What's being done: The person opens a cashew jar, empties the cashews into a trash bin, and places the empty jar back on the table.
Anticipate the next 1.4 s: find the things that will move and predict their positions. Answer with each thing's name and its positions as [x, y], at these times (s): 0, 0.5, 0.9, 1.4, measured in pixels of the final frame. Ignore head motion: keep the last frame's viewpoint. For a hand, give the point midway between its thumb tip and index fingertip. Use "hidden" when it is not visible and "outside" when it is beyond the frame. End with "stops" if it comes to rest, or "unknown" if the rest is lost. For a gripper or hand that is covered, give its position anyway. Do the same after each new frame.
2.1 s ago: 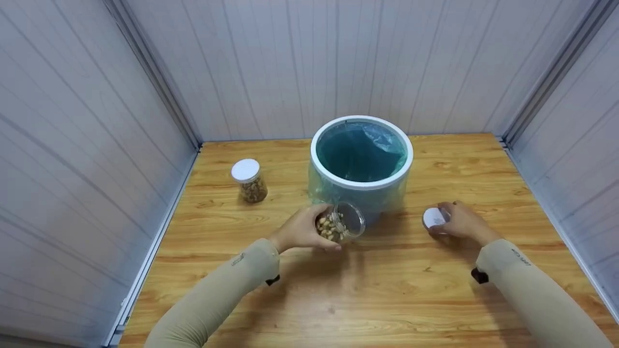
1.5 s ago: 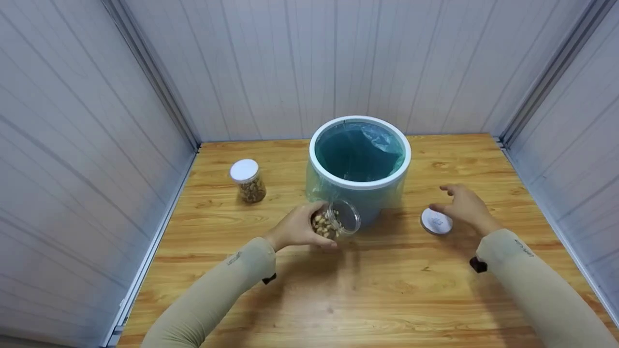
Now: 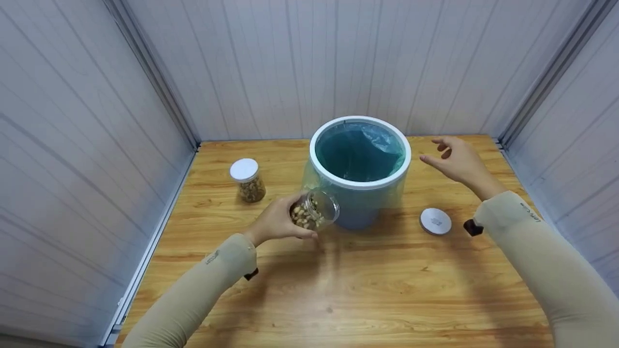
clear open cashew jar: [314, 210] [305, 206] [298, 201] [291, 193]
left hand: [313, 212] [306, 207] [299, 204] [292, 196]
right hand: [422, 147] [411, 135] [399, 135] [390, 134]

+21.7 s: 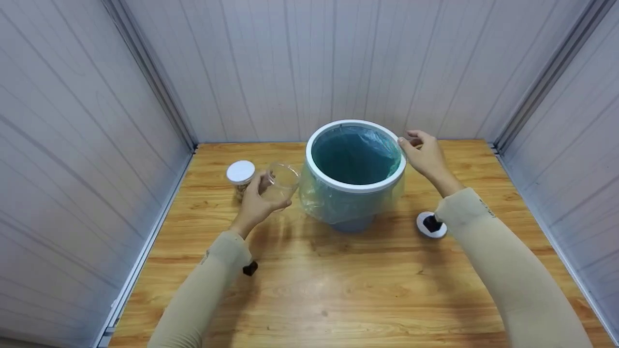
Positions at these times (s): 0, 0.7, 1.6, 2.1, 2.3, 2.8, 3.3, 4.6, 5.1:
clear open cashew jar: [280, 183] [282, 191] [288, 201] [291, 205] [291, 206] [290, 208] [288, 212] [283, 216] [283, 217]
left hand: [280, 189] [283, 193] [290, 200] [293, 204] [293, 206] [293, 210] [287, 215] [281, 215] [270, 219]
right hand: [400, 134] [412, 146] [411, 147] [407, 141] [403, 139] [396, 135] [394, 140] stops

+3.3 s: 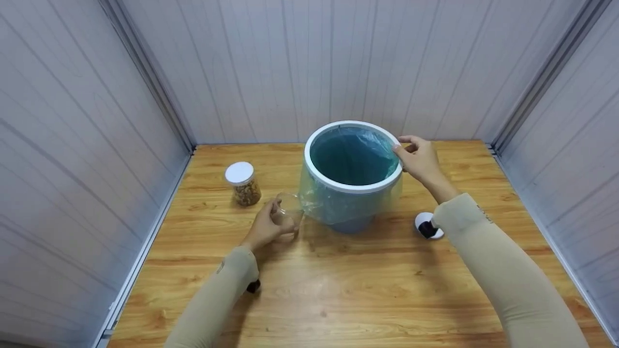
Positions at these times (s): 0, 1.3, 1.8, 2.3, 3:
left hand: [286, 216] [279, 216] [269, 221] [261, 216] [253, 208]

